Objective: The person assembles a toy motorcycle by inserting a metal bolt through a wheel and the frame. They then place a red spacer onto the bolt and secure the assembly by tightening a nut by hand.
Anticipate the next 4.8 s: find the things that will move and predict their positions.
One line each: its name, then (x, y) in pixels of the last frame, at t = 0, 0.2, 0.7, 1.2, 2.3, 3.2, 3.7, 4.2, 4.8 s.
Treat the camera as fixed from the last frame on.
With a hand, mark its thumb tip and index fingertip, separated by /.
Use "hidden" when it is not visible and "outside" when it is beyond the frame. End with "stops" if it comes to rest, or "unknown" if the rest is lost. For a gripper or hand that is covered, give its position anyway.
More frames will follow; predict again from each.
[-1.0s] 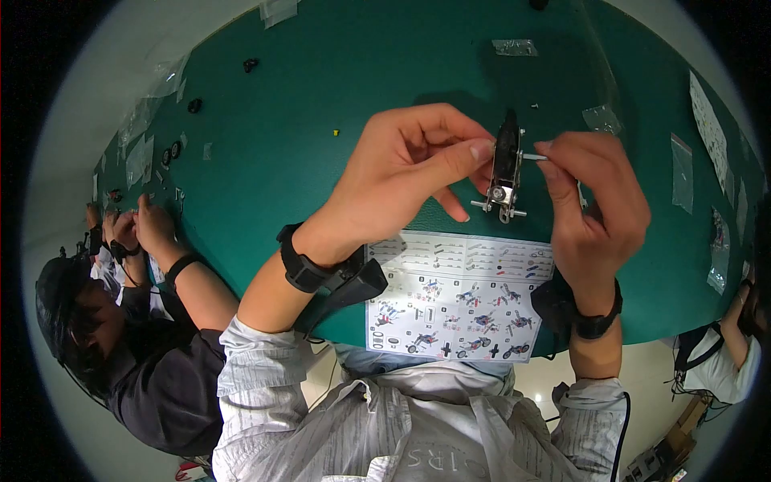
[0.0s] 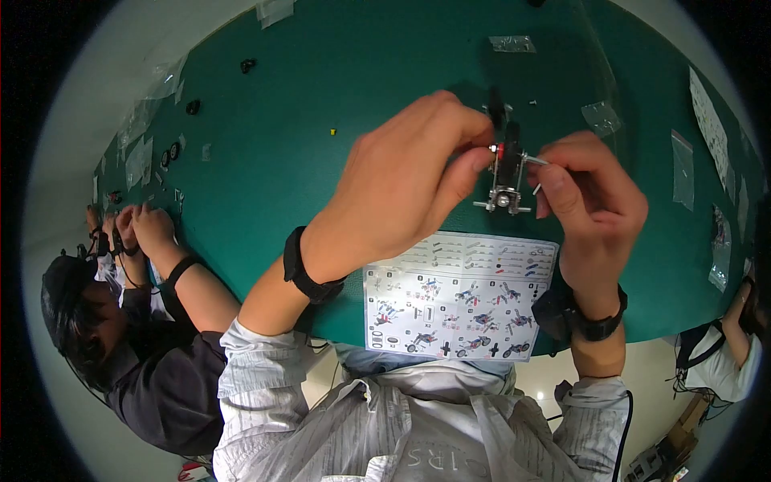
toy motorcycle: (507, 166) (505, 167) (507, 179) (507, 164) (467, 165) (468, 158) (473, 163) stops
left hand: (482, 160)/(476, 142) (473, 175)/(468, 158) (460, 179)/(468, 159) (488, 162)/(481, 143) (397, 143)/(414, 152) (437, 169)/(434, 165) (440, 167)/(445, 157) (463, 188)/(445, 157) (455, 183)/(425, 164)
right hand: (541, 169)/(541, 164) (537, 163)/(537, 159) (527, 162)/(518, 167) (531, 158)/(525, 154) (470, 199)/(483, 166) (505, 202)/(511, 169) (488, 197)/(506, 170) (495, 191)/(509, 170) (494, 186)/(505, 168)

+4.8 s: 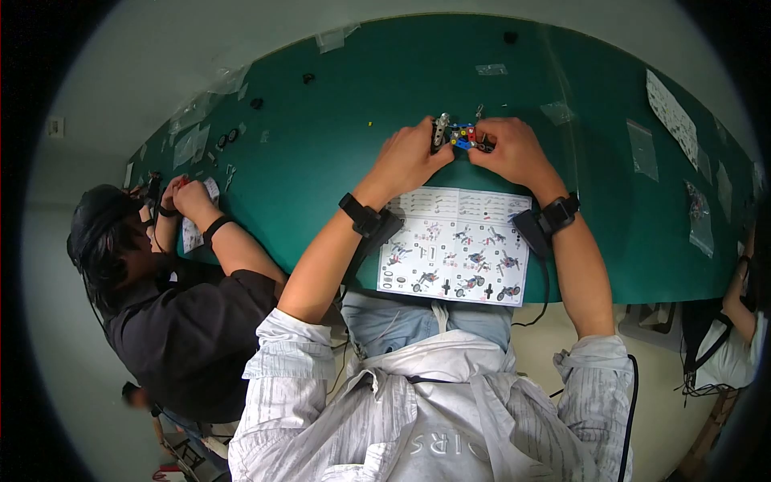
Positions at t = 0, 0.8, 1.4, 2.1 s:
left hand: (449, 147)/(431, 139) (443, 147)/(430, 130) (435, 126)/(434, 137) (438, 130)/(435, 136)

